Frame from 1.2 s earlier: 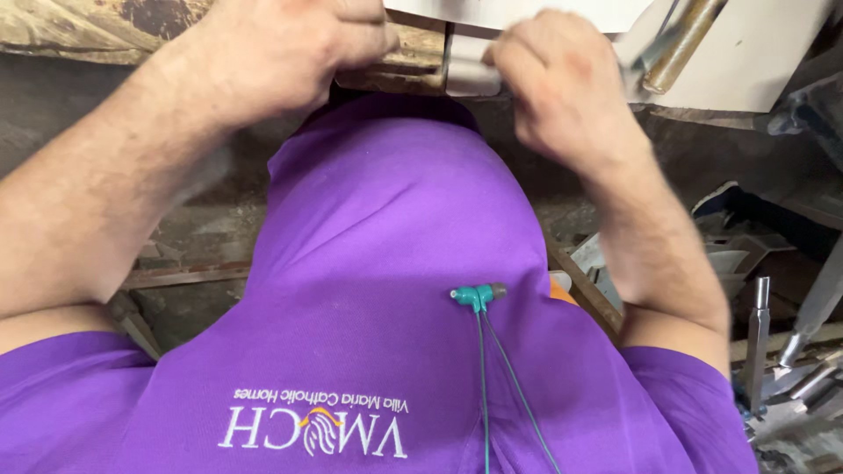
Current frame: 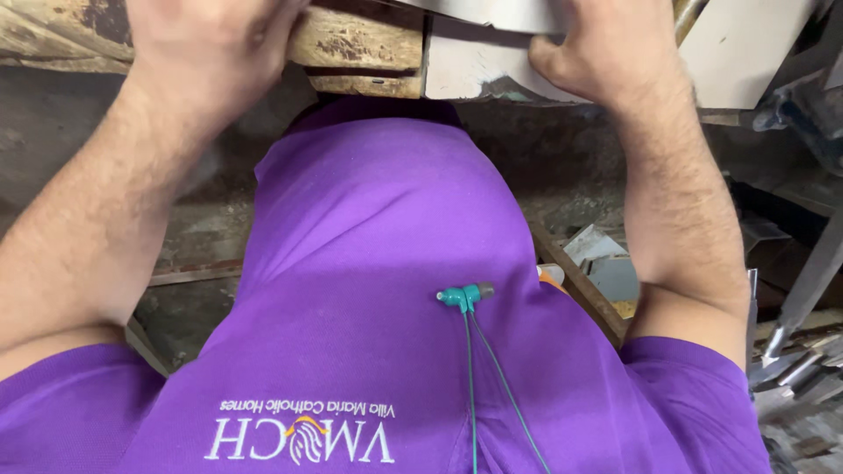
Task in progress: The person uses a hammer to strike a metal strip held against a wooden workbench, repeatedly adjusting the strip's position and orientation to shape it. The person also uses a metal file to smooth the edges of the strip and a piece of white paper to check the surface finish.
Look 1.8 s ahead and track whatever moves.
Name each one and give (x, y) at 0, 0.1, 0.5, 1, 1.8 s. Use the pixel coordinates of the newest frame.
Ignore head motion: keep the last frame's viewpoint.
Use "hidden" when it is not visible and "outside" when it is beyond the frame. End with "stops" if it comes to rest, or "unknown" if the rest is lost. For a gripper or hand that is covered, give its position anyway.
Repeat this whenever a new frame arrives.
white curved paper-faced strip: hidden hidden (399, 34) (421, 50) (446, 49)

